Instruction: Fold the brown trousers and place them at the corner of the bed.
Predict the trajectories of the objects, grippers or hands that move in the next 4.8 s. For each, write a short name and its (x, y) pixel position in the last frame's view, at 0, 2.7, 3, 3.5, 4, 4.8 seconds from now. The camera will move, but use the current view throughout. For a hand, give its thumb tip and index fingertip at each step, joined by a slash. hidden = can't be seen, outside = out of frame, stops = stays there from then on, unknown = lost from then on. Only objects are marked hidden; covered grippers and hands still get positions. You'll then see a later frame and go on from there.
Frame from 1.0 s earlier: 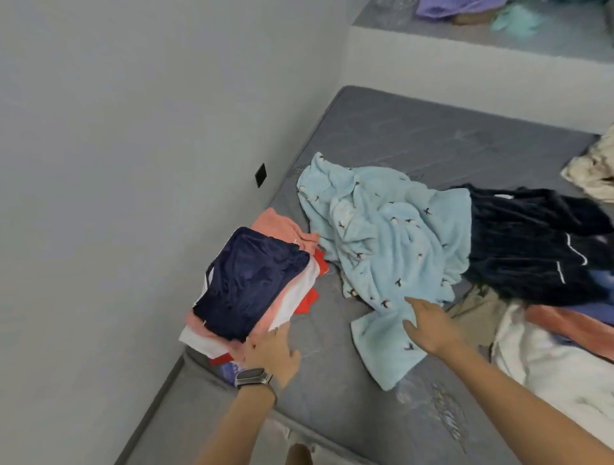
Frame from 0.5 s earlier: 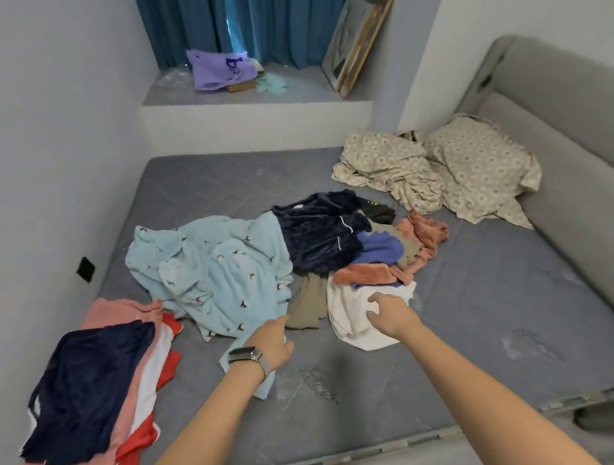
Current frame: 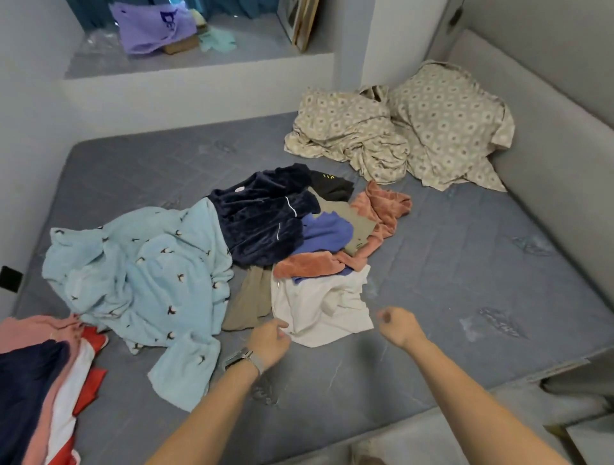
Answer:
rust-brown fleece trousers: (353, 247) (416, 239) (407, 281) (386, 280) (387, 276) (383, 276)
left hand: (284, 334)/(285, 324) outside (479, 231)/(460, 226) (468, 343)/(456, 331) (512, 352)/(517, 359) (478, 350)/(472, 343)
right hand: (379, 322)/(376, 319) (605, 236)/(582, 223) (553, 271)/(536, 251) (487, 322)/(478, 306) (512, 348)/(505, 348) (494, 366)/(491, 356)

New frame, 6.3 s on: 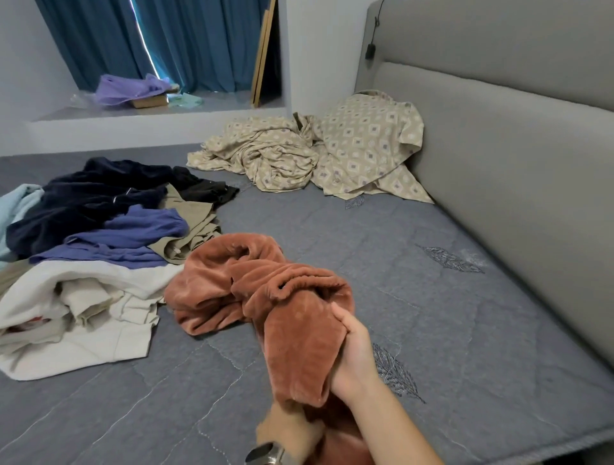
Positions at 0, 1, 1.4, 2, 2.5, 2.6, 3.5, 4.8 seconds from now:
rust-brown fleece trousers: (278, 312) (262, 304) (281, 294) (288, 299) (284, 316) (291, 324) (296, 338) (272, 337)
left hand: (317, 416)/(288, 386) (218, 365)/(210, 355) (255, 353)/(240, 325) (217, 355)/(216, 342) (124, 394)/(131, 371) (147, 399)/(158, 369) (130, 372)/(127, 370) (40, 389)/(35, 363)
right hand: (327, 306)/(298, 307) (335, 335)/(319, 296) (387, 225)/(393, 218) (352, 375)/(344, 306) (443, 342)/(420, 331) (466, 350)/(451, 347) (327, 401)/(326, 352) (237, 380)/(241, 348)

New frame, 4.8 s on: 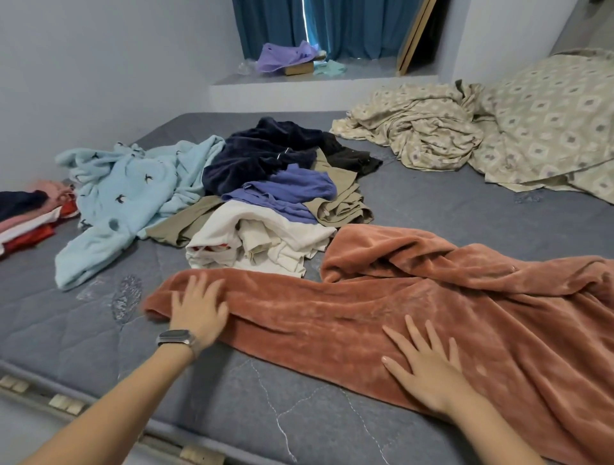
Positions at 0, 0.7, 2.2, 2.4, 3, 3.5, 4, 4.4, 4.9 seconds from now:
rust-brown fleece trousers: (422, 326) (437, 316) (399, 317) (398, 316) (412, 323) (397, 317) (412, 323) (407, 332) (403, 329)
left hand: (225, 300)/(222, 278) (357, 266)/(326, 261) (246, 249)/(254, 260) (233, 211)/(237, 205) (289, 276)/(243, 235) (260, 252)/(256, 248) (369, 362)/(345, 324) (358, 396)/(363, 350) (353, 396)/(376, 356)
right hand: (382, 355)/(384, 324) (402, 340)/(393, 327) (480, 283)/(524, 252) (471, 288)/(484, 275) (476, 281)/(483, 276) (409, 279)/(411, 245) (440, 323)/(433, 293) (527, 418)/(527, 366) outside

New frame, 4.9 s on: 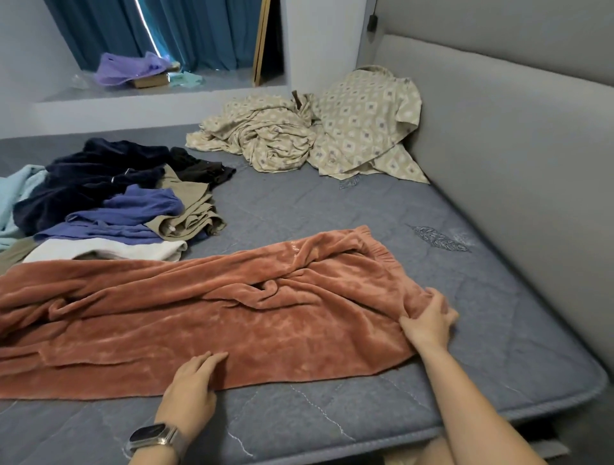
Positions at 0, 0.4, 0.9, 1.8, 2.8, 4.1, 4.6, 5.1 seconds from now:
rust-brown fleece trousers: (240, 316) (236, 314) (234, 325) (267, 375) (285, 352) (234, 344) (239, 343) (229, 347)
left hand: (205, 393)/(224, 349) (199, 368)/(214, 333) (129, 407)/(154, 386) outside/(145, 448) (170, 455)/(175, 377) unknown
right hand: (402, 318)/(426, 295) (373, 321)/(378, 306) (446, 345)/(436, 336) (494, 425)/(477, 375) (369, 242)/(375, 238) (127, 218)/(130, 225) (156, 287)/(131, 258) (120, 224)/(125, 198)

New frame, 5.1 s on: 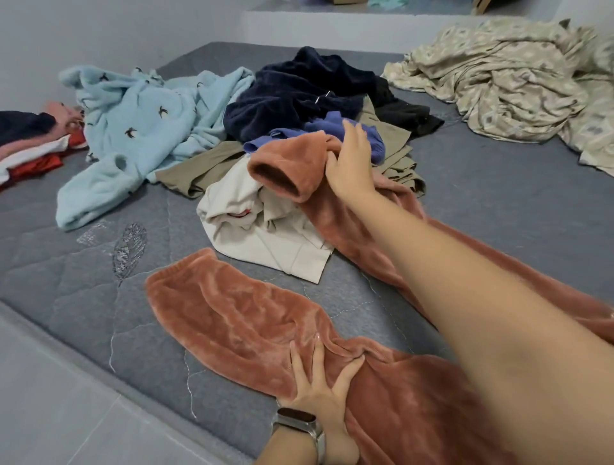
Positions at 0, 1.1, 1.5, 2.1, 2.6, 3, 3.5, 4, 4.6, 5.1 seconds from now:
rust-brown fleece trousers: (422, 374) (523, 413) (516, 410) (497, 358) (475, 394) (450, 404) (470, 430) (467, 431) (434, 383) (488, 420)
left hand: (356, 455)/(345, 350) (368, 265)/(354, 218) (296, 228)/(303, 217) (254, 222)/(269, 202) (216, 285)/(247, 247) (221, 364)/(239, 299) (254, 371)/(284, 346) outside/(430, 404) outside/(487, 441) (536, 464)/(593, 444)
right hand: (331, 157)/(344, 127) outside outside outside outside outside outside outside outside outside

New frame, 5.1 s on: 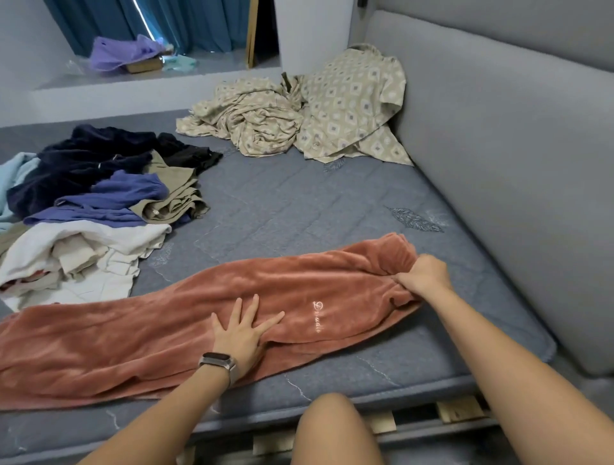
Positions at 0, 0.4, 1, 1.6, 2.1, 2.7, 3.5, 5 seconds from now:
rust-brown fleece trousers: (230, 321) (289, 305) (241, 324) (209, 335) (211, 333) (203, 331) (212, 335) (216, 334)
left hand: (265, 331)/(283, 305) (373, 334)/(372, 304) (232, 328)/(222, 302) (158, 358)/(157, 342) (115, 321)/(129, 334) (43, 334)/(0, 336) (58, 344)/(62, 347) (87, 349)/(96, 355)
right hand: (395, 277)/(415, 274) (483, 249)/(508, 225) (307, 252)/(297, 210) (184, 358)/(180, 329) (219, 366)/(211, 307) (219, 364)/(211, 306) (224, 349)/(212, 306) (226, 334)/(238, 305)

